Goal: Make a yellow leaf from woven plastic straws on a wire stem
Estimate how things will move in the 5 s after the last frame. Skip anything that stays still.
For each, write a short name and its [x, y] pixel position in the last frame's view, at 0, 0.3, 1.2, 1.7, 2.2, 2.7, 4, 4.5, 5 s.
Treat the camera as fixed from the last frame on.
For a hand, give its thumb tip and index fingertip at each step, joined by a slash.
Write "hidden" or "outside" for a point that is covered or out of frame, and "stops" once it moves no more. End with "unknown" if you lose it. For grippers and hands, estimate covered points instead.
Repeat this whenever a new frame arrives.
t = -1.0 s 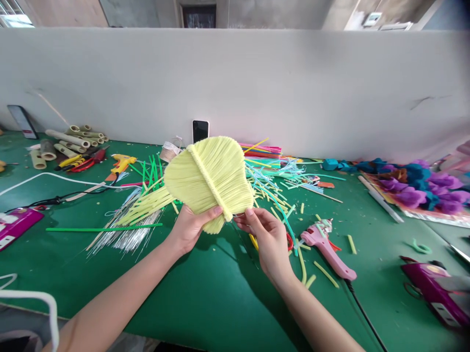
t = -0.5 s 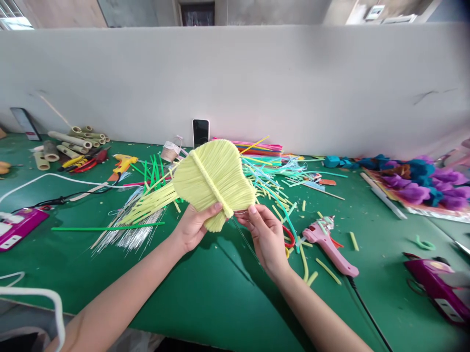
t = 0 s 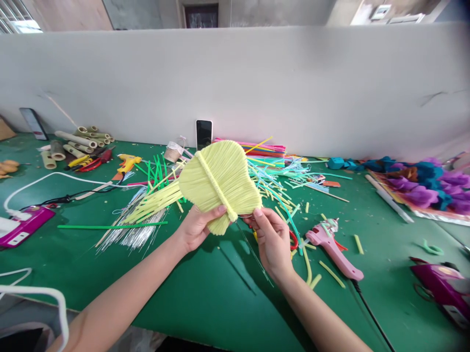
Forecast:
yellow woven leaf on wire stem: [219, 183] [208, 178] [208, 180] [204, 182] [206, 182] [210, 185] [233, 189] [239, 181] [232, 184]
left hand: [227, 207]/[227, 198] [221, 200]/[217, 186] [217, 197]/[211, 180] [218, 200]/[223, 201] [229, 208]/[234, 211] [230, 207]/[239, 205] [229, 213]/[236, 205] [237, 223]/[238, 222] [237, 222]/[238, 227]
right hand: [256, 211]/[252, 211] [256, 205]/[245, 211] [261, 244]/[253, 264] [236, 221]/[230, 228] [239, 220]/[238, 223] [242, 215]/[235, 222] [256, 215]/[249, 211] [257, 212]/[251, 212] [254, 214]/[246, 211]

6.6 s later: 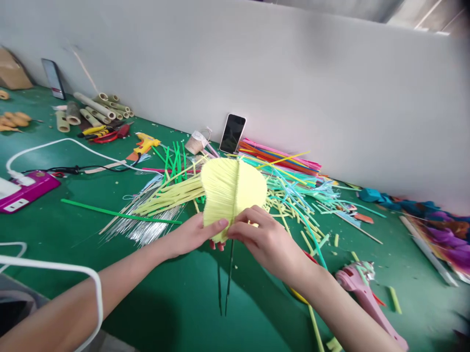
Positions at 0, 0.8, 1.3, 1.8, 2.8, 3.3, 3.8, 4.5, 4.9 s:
yellow woven leaf on wire stem: [234, 193] [234, 191] [236, 192] [237, 190] [255, 209] [271, 204] [264, 196] [279, 228] [266, 232]
left hand: [230, 222]/[228, 237] [232, 239]/[230, 233] [231, 238]/[230, 233] [229, 233]/[230, 227] [236, 251]/[236, 248] [242, 240]/[239, 244] [231, 229]/[231, 230] [237, 235]/[235, 232] [241, 247]/[237, 253]
right hand: [241, 230]/[228, 237] [241, 227]/[236, 226] [246, 224]/[244, 227] [248, 225]/[244, 226] [269, 233]/[260, 218] [273, 233]/[267, 216] [282, 234]/[292, 222] [316, 228]/[299, 217] [303, 226]/[285, 218]

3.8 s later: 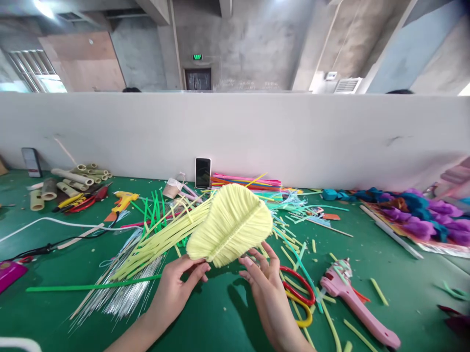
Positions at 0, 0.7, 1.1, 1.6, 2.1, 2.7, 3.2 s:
yellow woven leaf on wire stem: [231, 225] [249, 251] [240, 259] [237, 263] [236, 265] [230, 247] [227, 252]
left hand: [206, 266]/[209, 267] [212, 270]/[214, 268] [217, 283]/[218, 291] [214, 277]/[214, 291] unknown
right hand: [249, 256]/[263, 242] [279, 242]/[264, 236] [270, 242]/[255, 240] [269, 244]/[253, 243] [268, 244]/[251, 243] [242, 260]/[234, 250] [239, 263]/[231, 253]

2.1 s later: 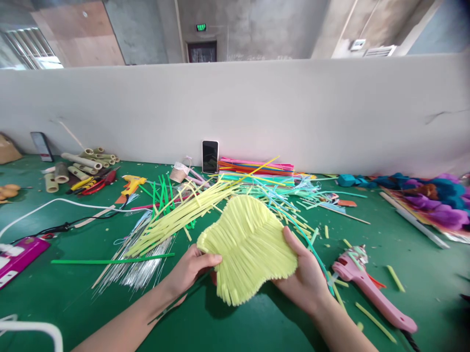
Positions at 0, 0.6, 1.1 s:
yellow woven leaf on wire stem: [247, 248] [240, 230] [238, 235]
right hand: [281, 229]/[263, 228] [254, 243]/[245, 233] [251, 246]/[241, 236]

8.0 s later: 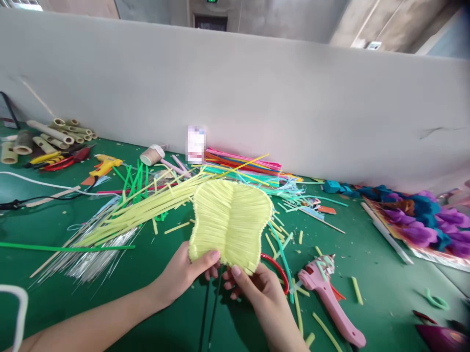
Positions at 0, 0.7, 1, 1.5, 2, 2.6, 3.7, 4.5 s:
yellow woven leaf on wire stem: [231, 223] [228, 221] [231, 224] [226, 227] [222, 226] [224, 223] [225, 220] [220, 282]
left hand: [221, 251]/[217, 266] [218, 254]/[217, 262] [222, 262]/[221, 267] [217, 250]/[221, 258] unknown
right hand: [233, 264]/[226, 268] [235, 264]/[228, 269] [239, 262]/[235, 258] [256, 253]/[241, 248] [255, 253]/[246, 265] [258, 252]/[248, 262] [239, 262]/[238, 249] [240, 263]/[235, 253]

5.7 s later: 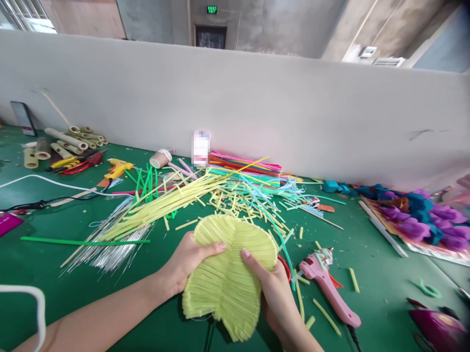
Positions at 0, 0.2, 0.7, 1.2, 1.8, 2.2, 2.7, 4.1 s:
yellow woven leaf on wire stem: [228, 274] [229, 272] [227, 271] [228, 278] [225, 271] [222, 246] [214, 244] [204, 240]
left hand: [228, 246]/[229, 236] [227, 244]/[228, 235] [223, 239]/[226, 233] [224, 241]/[226, 238] [221, 234]/[223, 231] [192, 213]/[185, 221] [159, 203]/[161, 207] [197, 297]/[213, 249]
right hand: [246, 250]/[240, 243] [247, 249]/[242, 239] [245, 248]/[239, 240] [250, 244]/[243, 238] [251, 244]/[242, 239] [237, 258]/[231, 247] [226, 251]/[233, 240] [311, 262]/[289, 275]

